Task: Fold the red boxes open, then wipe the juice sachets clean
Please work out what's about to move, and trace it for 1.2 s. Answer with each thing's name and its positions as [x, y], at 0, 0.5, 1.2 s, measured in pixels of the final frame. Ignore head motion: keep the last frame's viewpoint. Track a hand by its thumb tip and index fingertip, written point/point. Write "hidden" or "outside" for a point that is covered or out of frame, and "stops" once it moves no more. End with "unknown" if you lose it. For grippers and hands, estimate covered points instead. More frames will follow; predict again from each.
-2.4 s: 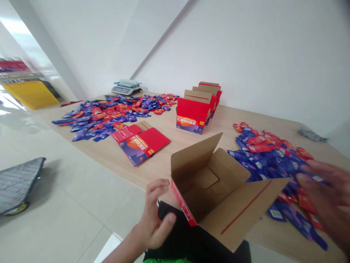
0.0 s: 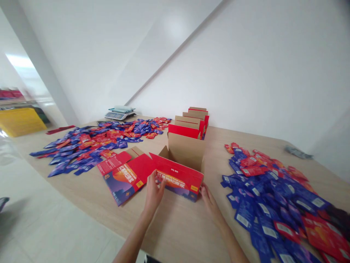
red cardboard box: [179, 172] [177, 154] [180, 142]
left hand: [165, 179]/[159, 171] [164, 162]/[159, 155] [171, 152]/[168, 147]
right hand: [202, 190]/[198, 182] [187, 174]/[191, 166] [189, 158]/[192, 156]

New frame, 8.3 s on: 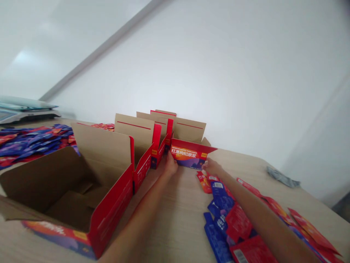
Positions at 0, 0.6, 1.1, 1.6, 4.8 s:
left hand: [179, 154]/[176, 150] [192, 189]/[190, 178] unknown

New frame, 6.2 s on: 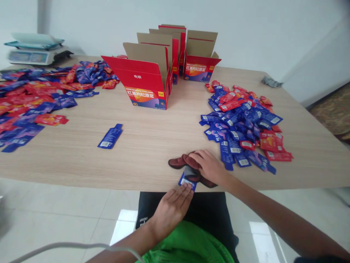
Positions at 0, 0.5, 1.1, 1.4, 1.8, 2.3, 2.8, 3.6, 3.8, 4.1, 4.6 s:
brown cleaning cloth: [190, 167] [182, 182] [182, 185] [192, 157] [182, 184] [197, 143] [190, 169] [227, 175] [231, 178] [228, 179] [227, 174]
blue juice sachet: [188, 178] [190, 172] [191, 170] [190, 177] [191, 170] [191, 174] [188, 180] [189, 177] [186, 172] [180, 163] [183, 169]
left hand: [187, 201]/[193, 193] [186, 201]/[192, 195] [186, 202]/[190, 198] [186, 200]/[193, 192] [186, 201]/[189, 200] [187, 201]/[193, 192] [187, 201]/[193, 193] [183, 194]/[193, 186] [177, 178]/[178, 166] [175, 167]/[172, 157] [177, 191]/[180, 177]
right hand: [198, 163]/[188, 156] [192, 179]/[182, 174] [193, 181]/[184, 175] [198, 153]/[190, 147] [195, 182]/[183, 176] [201, 144]/[197, 136] [198, 165]/[189, 160] [233, 174]/[237, 164] [237, 176]/[242, 169] [233, 180]/[239, 171] [231, 170]/[236, 161]

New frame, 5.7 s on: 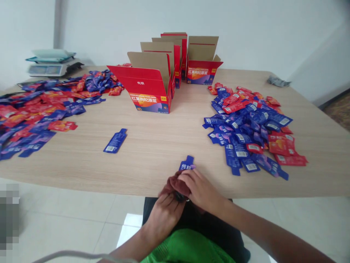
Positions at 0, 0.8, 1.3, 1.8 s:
brown cleaning cloth: [178, 186] [181, 175] [186, 155] [187, 154]
blue juice sachet: [186, 170] [185, 179] stops
right hand: [187, 182]/[179, 176] [188, 175]/[181, 172] [192, 160]/[189, 152] [195, 152]/[188, 148]

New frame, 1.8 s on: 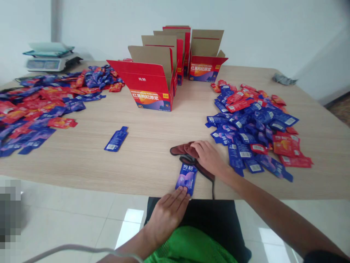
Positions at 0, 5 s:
brown cleaning cloth: [190, 154] [214, 167]
blue juice sachet: [186, 178] [118, 109]
blue juice sachet: [116, 140] [138, 152]
left hand: [184, 205]/[190, 197] [143, 164]/[140, 152]
right hand: [197, 152]/[191, 148] [217, 167]/[222, 162]

